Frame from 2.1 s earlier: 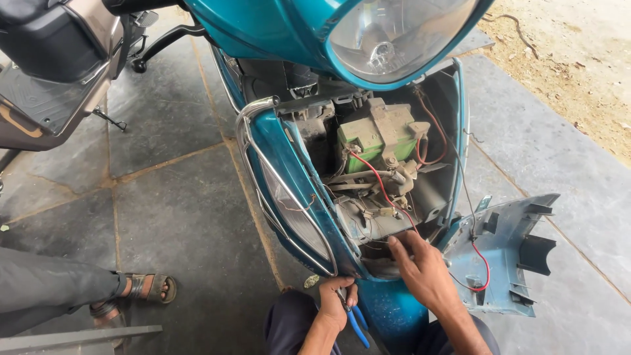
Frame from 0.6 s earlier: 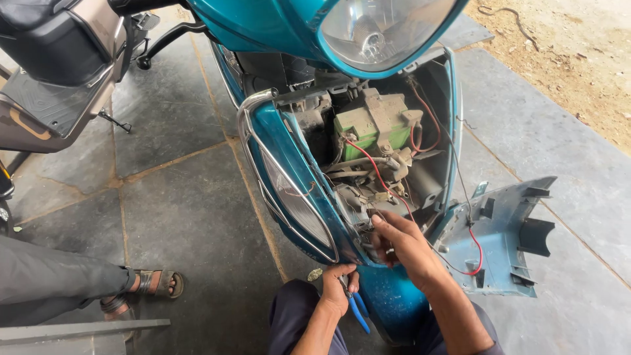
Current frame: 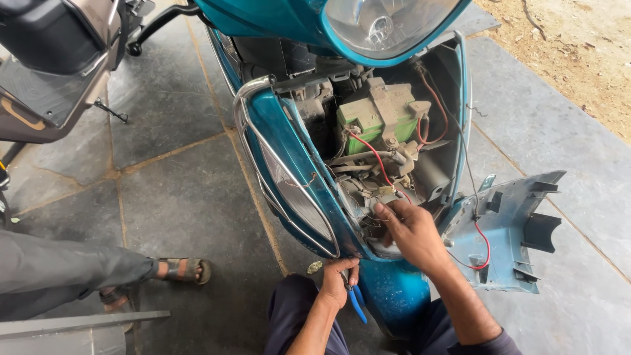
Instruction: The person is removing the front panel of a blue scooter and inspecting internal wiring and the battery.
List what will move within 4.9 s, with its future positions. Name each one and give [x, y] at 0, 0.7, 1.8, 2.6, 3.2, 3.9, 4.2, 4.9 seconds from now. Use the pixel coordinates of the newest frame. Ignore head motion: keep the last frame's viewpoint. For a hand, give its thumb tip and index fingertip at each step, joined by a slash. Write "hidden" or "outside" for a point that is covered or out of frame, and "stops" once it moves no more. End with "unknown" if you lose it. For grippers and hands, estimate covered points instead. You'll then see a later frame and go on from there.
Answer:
blue-handled pliers: [353, 296] [351, 294] [365, 306] [359, 288] [388, 319] [370, 317] [373, 307] [357, 295]
thin brown wire: [378, 215] [382, 207] [391, 226] [393, 219] [385, 221] [384, 228] [387, 227] [380, 234]
left hand: [355, 258]/[357, 261] [355, 259]/[355, 259] [382, 281]/[370, 262] [354, 220]/[357, 237] [387, 234]/[392, 246] [379, 229]/[386, 230] [375, 225]/[381, 236] [375, 227]/[380, 236]
right hand: [377, 207]/[383, 224] [383, 206]/[391, 224] [413, 230]/[402, 228] [423, 222]/[424, 220] [380, 257]/[371, 235] [382, 276]/[377, 251] [405, 247]/[414, 224] [409, 239]/[406, 234]

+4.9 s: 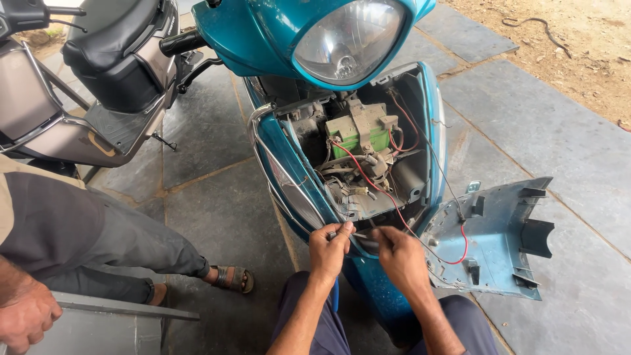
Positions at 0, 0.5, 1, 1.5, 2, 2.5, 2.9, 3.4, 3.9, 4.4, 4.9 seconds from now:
blue-handled pliers: [335, 281] [333, 286] [334, 283] [332, 279] [324, 281] [317, 281] [333, 283] [346, 282] [331, 284] [329, 284] [366, 289]
left hand: [349, 222]/[356, 231] [361, 236]/[362, 218] [360, 227]/[355, 221] [351, 225]/[353, 225] [349, 226]/[350, 225] [341, 225]/[341, 224] [357, 230]/[360, 225] [347, 232]/[354, 221] [356, 225]/[354, 223] [348, 221]/[352, 217] [376, 225]/[376, 227]
right hand: [377, 231]/[378, 228] [353, 245]/[356, 242] [368, 235]/[359, 234] [357, 244]/[355, 238] [368, 245]/[365, 240] [386, 220]/[386, 218] [361, 230]/[355, 225] [362, 239]/[361, 231] [367, 229]/[361, 236] [365, 231]/[361, 232] [359, 241]/[352, 230]

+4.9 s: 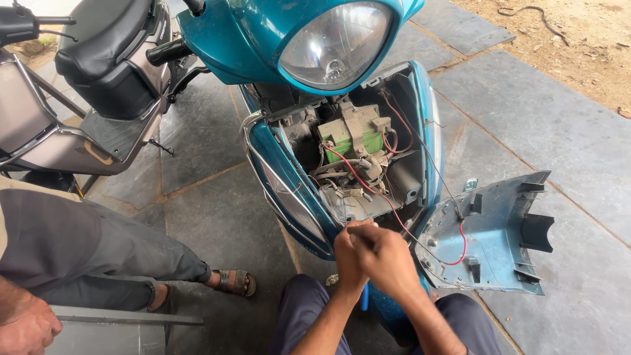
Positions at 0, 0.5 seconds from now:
blue-handled pliers: [364, 291] [344, 296]
thin brown wire: [349, 223] [357, 233]
left hand: [372, 225]/[372, 227] [339, 237]/[347, 233]
right hand: [354, 242]/[347, 231] [372, 229]/[376, 226]

